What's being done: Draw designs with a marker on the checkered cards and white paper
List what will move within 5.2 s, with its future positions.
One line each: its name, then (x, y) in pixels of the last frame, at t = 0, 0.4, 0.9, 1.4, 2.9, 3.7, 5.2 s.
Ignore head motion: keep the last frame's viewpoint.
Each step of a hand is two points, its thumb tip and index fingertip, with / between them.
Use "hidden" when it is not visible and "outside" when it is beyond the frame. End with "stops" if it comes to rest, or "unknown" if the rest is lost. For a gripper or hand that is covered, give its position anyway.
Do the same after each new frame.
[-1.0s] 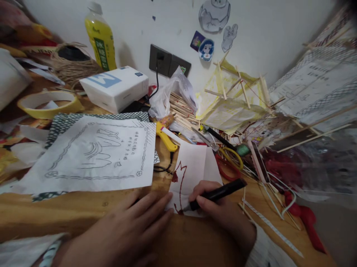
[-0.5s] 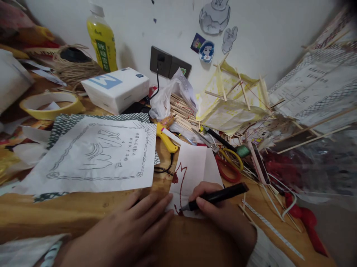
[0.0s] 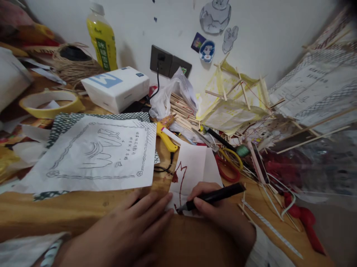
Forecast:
black marker pen: (214, 197) (214, 196) (214, 196) (214, 196) (215, 195) (215, 194) (213, 212)
left hand: (166, 254)/(176, 215) (165, 255)/(177, 215) (166, 251)/(177, 214) (166, 252)/(176, 214) (166, 253)/(176, 215) (164, 256)/(178, 214) (166, 247)/(170, 218)
right hand: (190, 199)/(193, 207) (190, 199)/(192, 206) (190, 199)/(193, 205) (191, 198)/(194, 205) (192, 197)/(195, 204) (192, 196)/(193, 204) (185, 212)/(181, 209)

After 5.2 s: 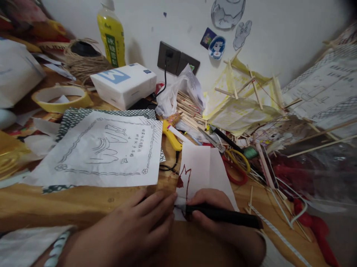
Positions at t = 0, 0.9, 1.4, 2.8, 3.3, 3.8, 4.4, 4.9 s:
left hand: (169, 248)/(174, 218) (167, 246)/(169, 227) (166, 244)/(162, 229) (168, 243)/(175, 219) stops
right hand: (190, 213)/(185, 209) (191, 215)/(186, 211) (190, 218)/(185, 217) (191, 214)/(186, 213) (191, 212)/(189, 211) (191, 211)/(189, 210) (191, 209)/(190, 211) (192, 210)/(192, 213)

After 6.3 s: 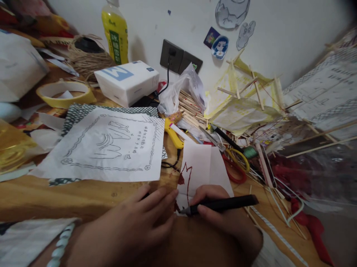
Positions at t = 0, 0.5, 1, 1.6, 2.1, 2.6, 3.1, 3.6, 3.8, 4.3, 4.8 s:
right hand: (194, 207)/(191, 211) (196, 207)/(193, 211) (195, 206)/(194, 211) (196, 207)/(195, 211) (195, 208)/(195, 214) (195, 207)/(193, 213) (197, 207)/(195, 214) (197, 208)/(196, 213) (197, 208)/(195, 214) (197, 207)/(196, 212) (199, 205)/(199, 212)

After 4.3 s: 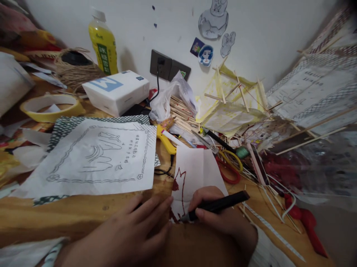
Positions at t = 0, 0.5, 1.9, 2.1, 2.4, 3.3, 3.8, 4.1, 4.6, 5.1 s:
black marker pen: (216, 205) (214, 205) (214, 202) (215, 202) (216, 203) (213, 208) (211, 209) (210, 209) (209, 206) (210, 206)
left hand: (163, 248)/(168, 227) (163, 247)/(168, 225) (163, 249)/(171, 226) (164, 248)/(170, 227) (163, 249)/(170, 226) (165, 249)/(169, 223) (165, 247)/(170, 223) (165, 250)/(170, 224) (163, 242)/(169, 224) (163, 237)/(170, 222)
right hand: (191, 212)/(191, 218) (193, 210)/(193, 217) (191, 210)/(193, 216) (192, 210)/(193, 216) (192, 209)/(194, 218) (189, 209)/(184, 206) (187, 211)/(182, 209) (186, 212)/(181, 209) (186, 209)/(181, 204) (188, 209)/(182, 206)

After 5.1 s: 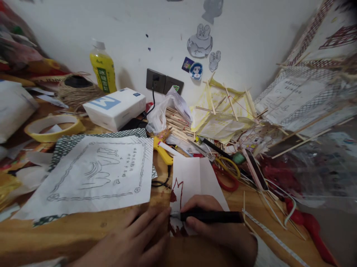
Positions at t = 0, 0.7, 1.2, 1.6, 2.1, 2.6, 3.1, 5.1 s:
black marker pen: (208, 217) (209, 216) (210, 217) (210, 215) (210, 218) (211, 216) (211, 216) (235, 190)
left hand: (163, 253)/(170, 236) (165, 261)/(169, 237) (165, 265)/(168, 239) (165, 263)/(168, 238) (165, 266)/(169, 239) outside/(172, 239) outside/(169, 240) (161, 211)/(169, 204)
right hand: (186, 221)/(181, 218) (185, 223)/(182, 222) (185, 222)/(183, 222) (187, 221)/(183, 220) (187, 222)/(185, 223) (188, 222)/(186, 224) (187, 221)/(186, 224) (223, 173)/(219, 163)

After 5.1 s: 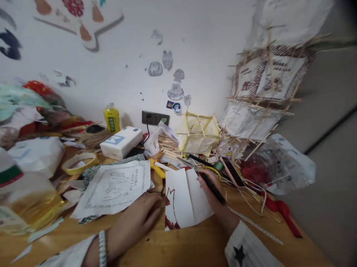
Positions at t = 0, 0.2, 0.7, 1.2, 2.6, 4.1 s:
black marker pen: (212, 188) (212, 185) (200, 190) (214, 184) (199, 180) (194, 190)
white paper with red drawing: (187, 198) (190, 203) (190, 204) (197, 209) (196, 213) (205, 220)
left hand: (160, 209)/(166, 206) (168, 198)/(169, 198) (167, 195)/(172, 186) (167, 205)/(178, 195) (171, 196)/(174, 197) (168, 196)/(175, 193)
right hand: (201, 177)/(200, 171) (207, 175)/(206, 167) (203, 183)/(197, 172) (206, 175)/(206, 169) (199, 172)/(188, 180) (185, 198)/(178, 195)

